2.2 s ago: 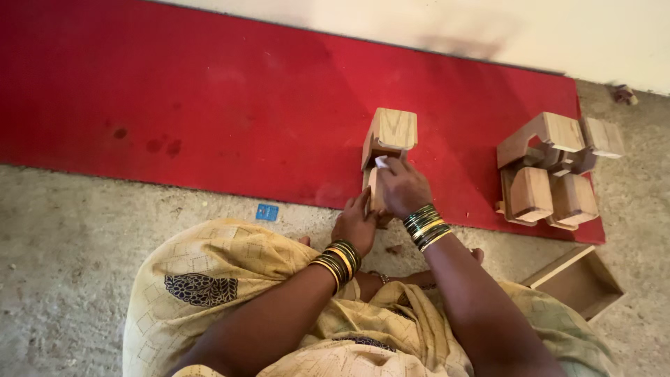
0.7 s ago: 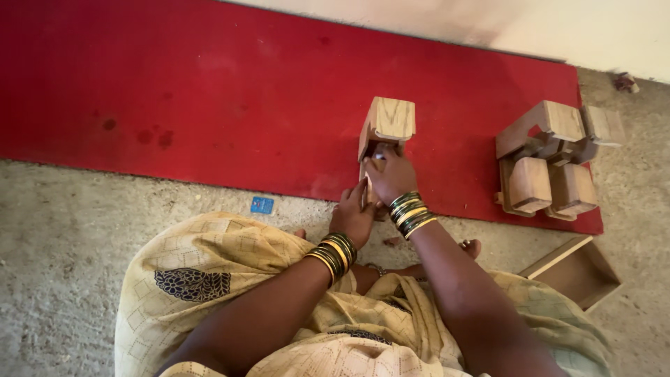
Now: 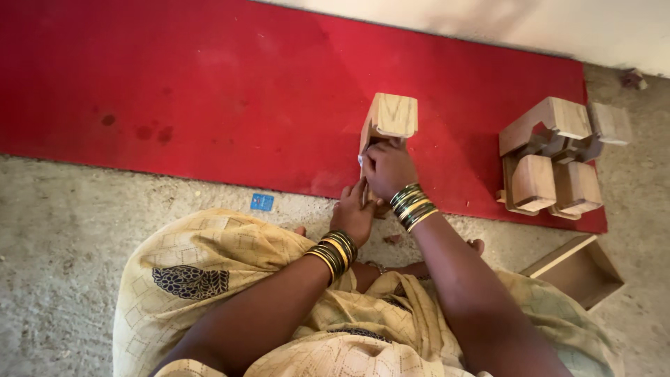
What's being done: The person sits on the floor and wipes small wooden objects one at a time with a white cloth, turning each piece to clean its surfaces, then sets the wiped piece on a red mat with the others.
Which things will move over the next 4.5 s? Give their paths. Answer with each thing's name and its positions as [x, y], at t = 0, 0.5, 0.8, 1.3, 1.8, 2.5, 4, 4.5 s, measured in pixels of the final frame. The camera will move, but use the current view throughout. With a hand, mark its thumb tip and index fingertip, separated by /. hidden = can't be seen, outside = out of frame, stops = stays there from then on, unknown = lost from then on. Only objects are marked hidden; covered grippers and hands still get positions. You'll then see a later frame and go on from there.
wooden toy vehicle: [385, 140] [384, 150] [384, 151] [384, 151] [385, 149] [384, 151] [373, 156] [376, 180]
white cloth: [361, 160] [387, 172] [402, 178] [367, 208] [362, 153] [349, 201] [386, 188] [415, 161]
left hand: [377, 200]/[363, 174] [381, 199]/[364, 174] [381, 197]/[365, 172] [352, 183]/[370, 194] [362, 154]/[376, 147] [370, 230]/[366, 224] [375, 181]/[358, 185] [361, 213]/[373, 211]
right hand: [362, 157]/[369, 159] [401, 151]/[390, 160] [390, 186]/[389, 182] [379, 212]/[373, 197] [377, 204]/[388, 167] [372, 204]/[385, 165] [392, 194]/[385, 190] [422, 169]/[423, 158]

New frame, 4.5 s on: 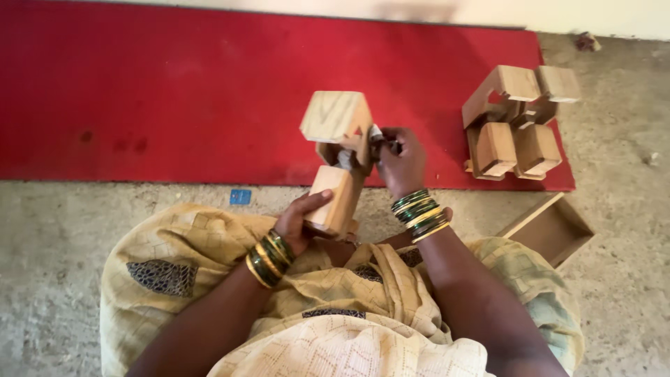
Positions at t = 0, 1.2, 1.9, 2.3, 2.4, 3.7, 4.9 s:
wooden toy vehicle: [340, 160] [349, 161] [351, 160] [343, 168] [375, 156] [375, 189] [366, 178]
white cloth: [377, 139] [399, 136] [389, 118] [358, 129] [345, 136] [424, 159] [399, 148]
left hand: [327, 191]/[343, 191] [351, 197]/[327, 174] [347, 206]/[308, 160] [345, 209]/[314, 160] [347, 212]/[321, 160] [349, 222]/[351, 168] [343, 218]/[347, 160]
right hand: [385, 146]/[384, 136] [400, 121]/[400, 114] [388, 148]/[382, 138] [360, 157]/[348, 142] [347, 167]/[333, 153] [426, 162]/[415, 150] [418, 173]/[403, 161]

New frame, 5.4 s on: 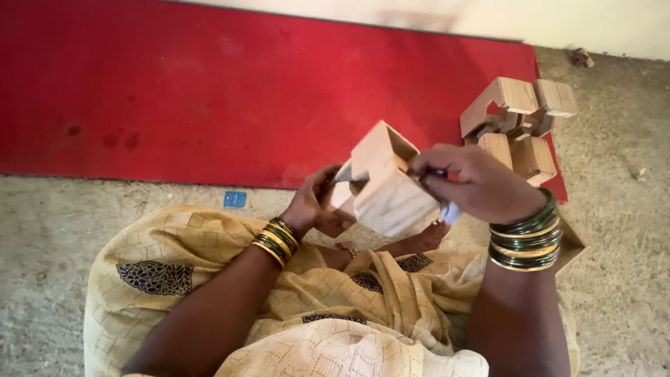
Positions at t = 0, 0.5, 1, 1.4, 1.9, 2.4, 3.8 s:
wooden toy vehicle: [368, 187] [378, 201] [339, 145] [332, 151] [340, 162] [338, 151] [343, 153]
white cloth: [445, 207] [415, 163] [370, 158] [347, 167] [348, 176] [343, 186] [334, 172]
left hand: [345, 225]/[347, 168] [345, 233]/[358, 178] [332, 177]/[350, 177] [333, 177]/[352, 183] [339, 182]/[347, 190] [318, 165]/[345, 172] [319, 173]/[347, 179]
right hand: [424, 179]/[412, 180] [417, 142]/[414, 139] [366, 175]/[365, 163] [356, 170]/[349, 146] [359, 186]/[353, 160] [361, 196]/[361, 183] [338, 201]/[337, 180]

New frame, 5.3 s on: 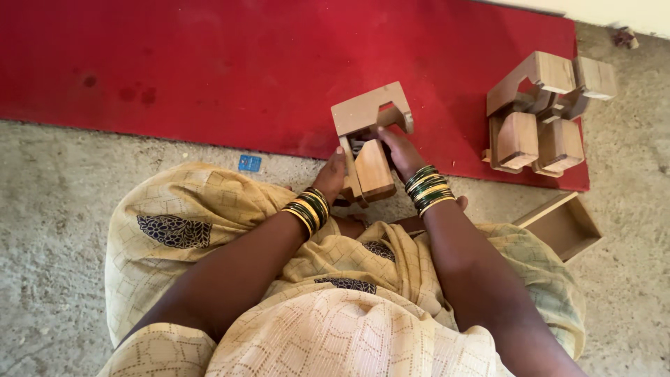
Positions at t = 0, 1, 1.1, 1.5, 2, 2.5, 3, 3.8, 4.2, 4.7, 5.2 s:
wooden toy vehicle: [368, 136] [370, 126] [370, 127] [359, 126] [356, 113] [391, 119] [393, 130] [359, 147] [372, 144] [357, 134] [273, 78]
white cloth: [368, 134] [342, 139] [346, 143] [376, 164] [360, 179] [405, 165] hidden hidden [413, 140] [397, 152] [381, 161]
left hand: [344, 142]/[354, 145] [340, 144]/[353, 145] [345, 150]/[354, 148] [337, 139]/[358, 146] [335, 135]/[363, 142] [349, 145]/[389, 157] [357, 158]/[375, 150] [372, 178]/[366, 174] [362, 181]/[369, 177] [358, 167]/[364, 165] [301, 98]/[266, 90]
right hand: [378, 121]/[360, 128] [346, 151]/[342, 143] [350, 153]/[345, 151] [372, 212]/[356, 199] [370, 193]/[364, 182] [405, 158]/[405, 147] [399, 165]/[402, 151] [376, 176]/[379, 171] [418, 142]/[414, 125] [393, 157]/[392, 143] [380, 154]/[372, 145]

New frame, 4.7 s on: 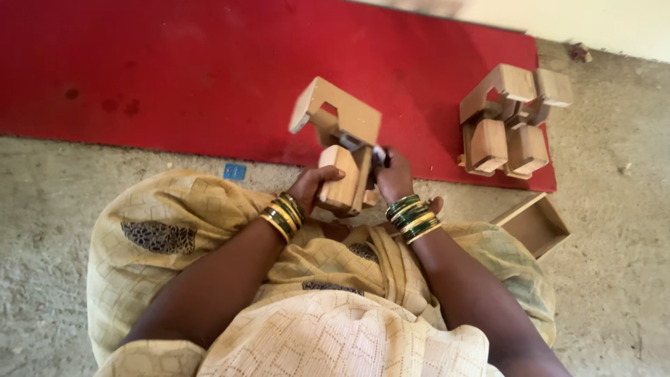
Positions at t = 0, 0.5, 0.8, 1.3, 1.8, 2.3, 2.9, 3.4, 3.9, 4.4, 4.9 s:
wooden toy vehicle: [339, 141] [256, 89] [261, 94] stops
wooden toy vehicle: [492, 117] [492, 117] [492, 117] [492, 117] [438, 111] [361, 119] stops
white cloth: [378, 158] [363, 167] [380, 160] [486, 140] [431, 129] [398, 143] [352, 162] [420, 160] [409, 200] [386, 209] [368, 152]
left hand: [341, 173]/[347, 171] [284, 108]/[250, 100] [282, 116]/[247, 95] [377, 208]/[382, 208] [414, 355]/[453, 358] [394, 363]/[469, 353] [354, 268]/[349, 251] [344, 261]/[364, 227] [374, 236]/[362, 225] [349, 250]/[350, 235] [349, 227]/[353, 203]
right hand: [374, 163]/[372, 150] [362, 160]/[353, 152] [388, 149]/[377, 138] [483, 129]/[515, 123] [424, 138]/[442, 112] [353, 138]/[368, 111] [357, 170]/[349, 158] [439, 150]/[429, 146] [412, 205]/[407, 187] [387, 197]/[384, 201] [374, 154]/[368, 143]

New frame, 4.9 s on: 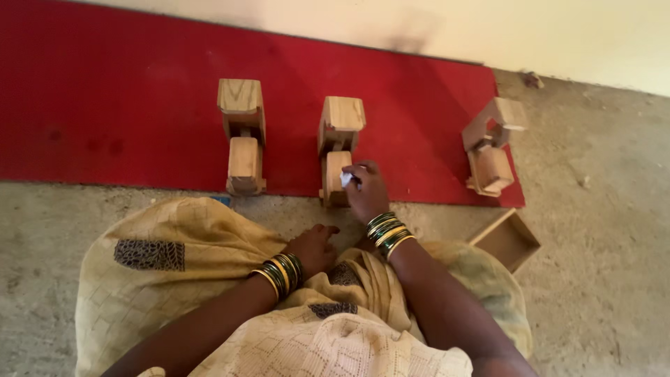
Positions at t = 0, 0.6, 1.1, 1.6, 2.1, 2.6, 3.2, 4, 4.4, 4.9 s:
white cloth: [347, 179] [360, 163] [357, 201] [360, 188] [323, 183] [322, 155] [315, 173] [332, 186] [341, 193] [347, 160]
left hand: [333, 252]/[336, 228] [336, 217]/[330, 207] [330, 204]/[330, 198] [333, 211]/[325, 202] [321, 188]/[315, 166] [322, 159]/[320, 148] [325, 191]/[321, 187] [329, 204]/[327, 203] [327, 198]/[333, 197] [344, 203]/[325, 166]
right hand: [352, 180]/[347, 171] [351, 156]/[352, 151] [362, 201]/[357, 196] [358, 184]/[356, 180] [330, 183]/[326, 175] [329, 180]/[341, 150] [327, 179]/[340, 148] [325, 179]/[338, 148] [343, 201]/[340, 191] [346, 165]/[343, 156]

